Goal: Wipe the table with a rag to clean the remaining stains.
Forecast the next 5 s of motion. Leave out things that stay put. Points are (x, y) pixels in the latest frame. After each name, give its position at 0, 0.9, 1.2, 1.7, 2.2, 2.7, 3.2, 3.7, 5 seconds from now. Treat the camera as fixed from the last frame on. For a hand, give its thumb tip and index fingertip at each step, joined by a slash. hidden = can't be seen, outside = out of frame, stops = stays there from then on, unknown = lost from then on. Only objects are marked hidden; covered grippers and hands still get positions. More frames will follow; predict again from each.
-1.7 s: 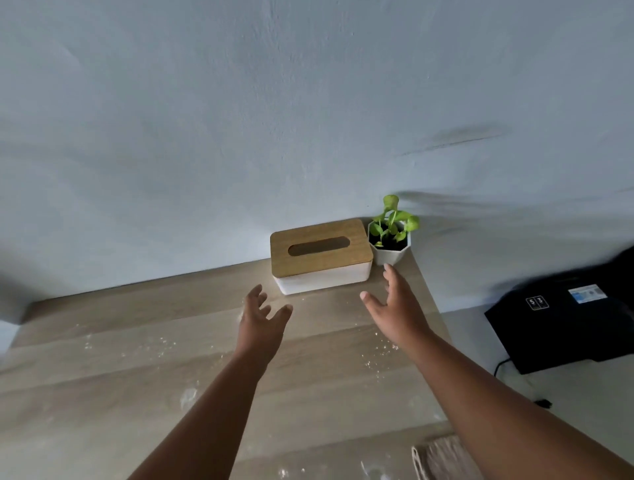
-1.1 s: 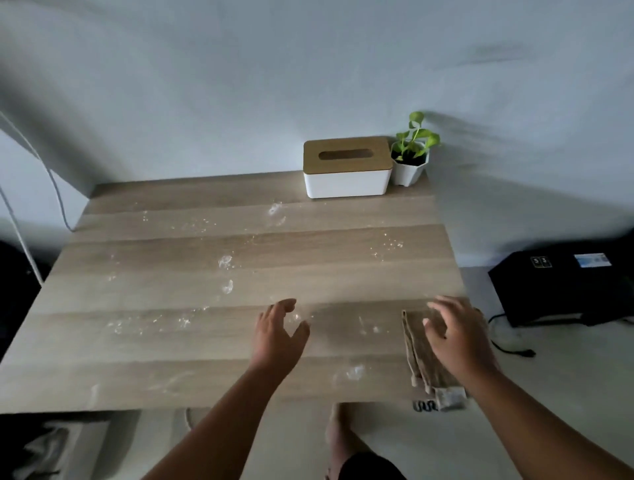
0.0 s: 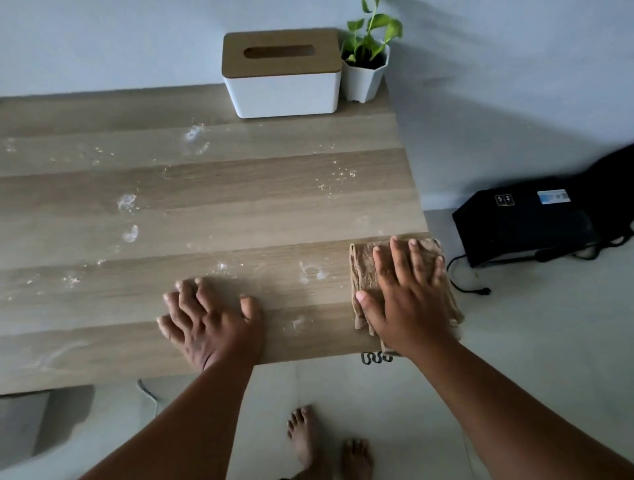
folded tan rag: (401, 290) (378, 287) (335, 259) (394, 262) (353, 310) (347, 264) (393, 227) (366, 263) (310, 164)
left hand: (242, 297)/(197, 282) (245, 289)/(193, 274) stops
right hand: (363, 294)/(381, 250) (334, 290)/(347, 244) (288, 255)/(309, 218) (344, 259)/(367, 224) (310, 317)/(320, 271) (300, 264)/(324, 226) (358, 216)/(375, 189) (340, 261)/(336, 229) (276, 159)/(296, 139)

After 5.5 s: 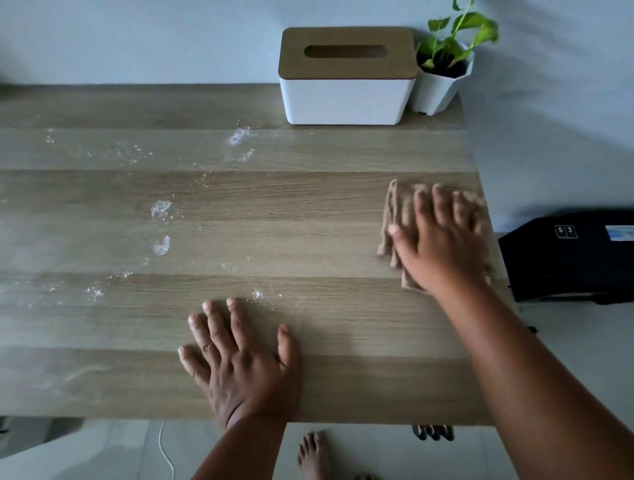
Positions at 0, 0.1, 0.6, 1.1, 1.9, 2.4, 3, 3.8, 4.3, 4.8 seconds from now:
folded tan rag: (436, 234) (438, 204) (352, 286) (355, 273) (365, 269) (410, 266) (353, 278) (353, 278) (342, 303) (229, 352)
left hand: (281, 325)/(222, 297) (281, 325)/(222, 296) (279, 327)/(224, 299) (279, 327)/(223, 299) (275, 329)/(225, 299) (275, 328)/(225, 298) (275, 330)/(224, 298) (365, 268)/(332, 226) (406, 294)/(379, 247) (286, 334)/(252, 287)
right hand: (396, 226)/(422, 198) (401, 193)/(433, 174) (321, 295)/(324, 254) (316, 276)/(336, 237) (325, 269)/(347, 234) (361, 264)/(393, 228) (422, 289)/(422, 268) (429, 299)/(433, 263) (434, 300)/(433, 258) (419, 296)/(434, 259)

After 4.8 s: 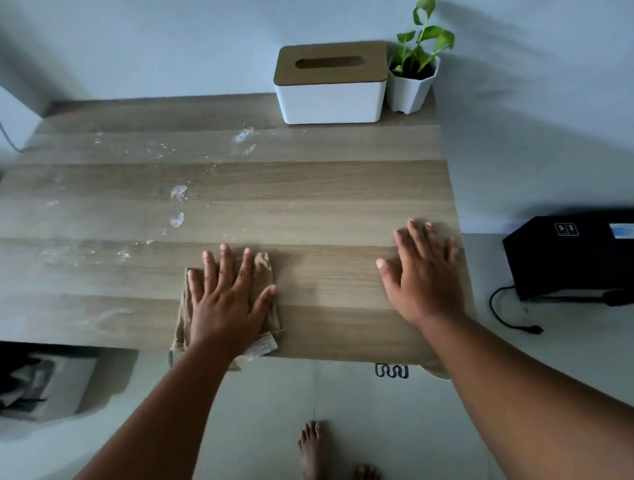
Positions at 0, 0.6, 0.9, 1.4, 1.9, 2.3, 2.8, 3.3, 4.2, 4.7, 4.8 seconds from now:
folded tan rag: (226, 307) (283, 281) (232, 300) (248, 250) (217, 277) (258, 234) (218, 249) (251, 247) (215, 188) (241, 192) (224, 201)
left hand: (269, 286)/(245, 251) (331, 282)/(311, 237) (267, 298)/(258, 258) (279, 236)/(267, 206) (240, 272)/(236, 240) (282, 224)/(273, 197) (234, 233)/(232, 208) (262, 247)/(273, 221) (233, 179)/(232, 159) (252, 189)/(268, 180) (236, 194)/(253, 182)
right hand: (383, 259)/(401, 231) (386, 255)/(399, 236) (317, 229)/(332, 208) (315, 220)/(336, 200) stops

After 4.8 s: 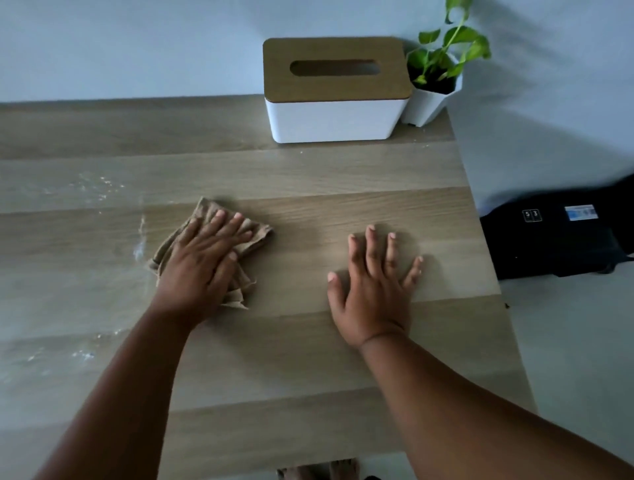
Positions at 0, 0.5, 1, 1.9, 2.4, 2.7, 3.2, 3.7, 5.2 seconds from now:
folded tan rag: (208, 252) (248, 207) (228, 211) (234, 194) (214, 297) (231, 212) (239, 351) (265, 271) (50, 412)
left hand: (233, 255)/(249, 231) (280, 219)/(288, 189) (263, 211)/(254, 182) (270, 192)/(257, 162) (246, 311)/(247, 266) (265, 211)/(253, 178) (272, 366)/(273, 317) (300, 276)/(286, 236) (96, 387)/(63, 345)
right hand: (334, 276)/(355, 238) (335, 275)/(356, 237) (335, 276)/(355, 238) (337, 273)/(356, 238) (338, 272)/(356, 238) (338, 273)/(356, 237) (339, 272)/(357, 238) (338, 272)/(356, 236) (253, 302)/(283, 260)

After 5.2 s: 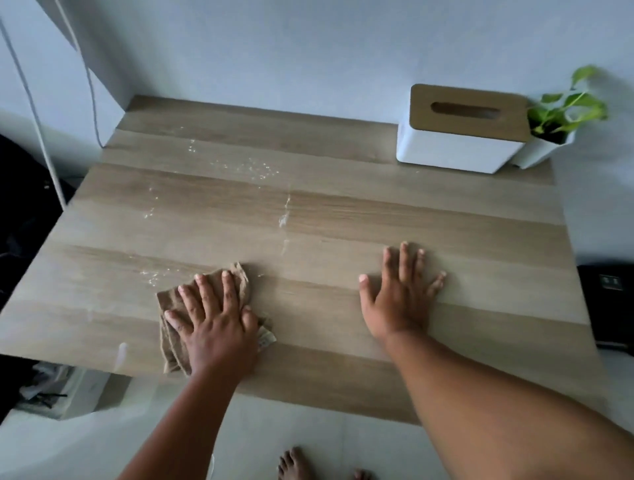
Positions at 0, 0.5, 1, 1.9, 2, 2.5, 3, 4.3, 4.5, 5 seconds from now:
folded tan rag: (210, 319) (249, 319) (288, 277) (295, 330) (266, 337) (283, 238) (251, 214) (248, 204) (267, 163) (274, 190)
left hand: (244, 309)/(223, 275) (276, 338)/(279, 294) (317, 293)/(320, 255) (313, 361)/(334, 324) (283, 366)/(306, 330) (310, 248)/(311, 217) (276, 216)/(272, 189) (272, 214)/(273, 187) (291, 168)/(288, 144) (295, 205)/(301, 179)

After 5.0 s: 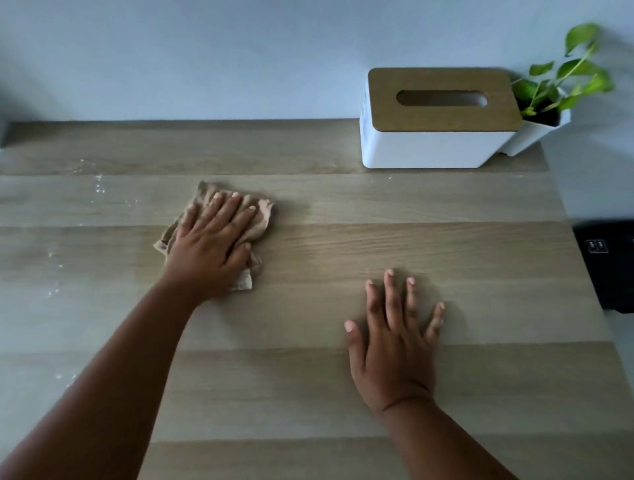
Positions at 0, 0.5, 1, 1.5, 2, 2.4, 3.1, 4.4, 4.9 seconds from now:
folded tan rag: (216, 233) (283, 191) (242, 167) (245, 296) (231, 239) (257, 316) (236, 444) (39, 429) outside
left hand: (246, 247)/(249, 210) (311, 204)/(313, 171) (278, 166)/(263, 140) (276, 315)/(283, 275) (269, 243)/(255, 207) (295, 326)/(286, 279) (275, 448)/(261, 394) (82, 417)/(58, 373) (52, 434)/(22, 390)
right hand: (354, 323)/(376, 285) (355, 323)/(376, 286) (353, 325)/(373, 287) (352, 324)/(373, 285) (353, 324)/(374, 284) (351, 325)/(374, 284) (352, 361)/(351, 334) (240, 344)/(270, 295) (242, 342)/(270, 295)

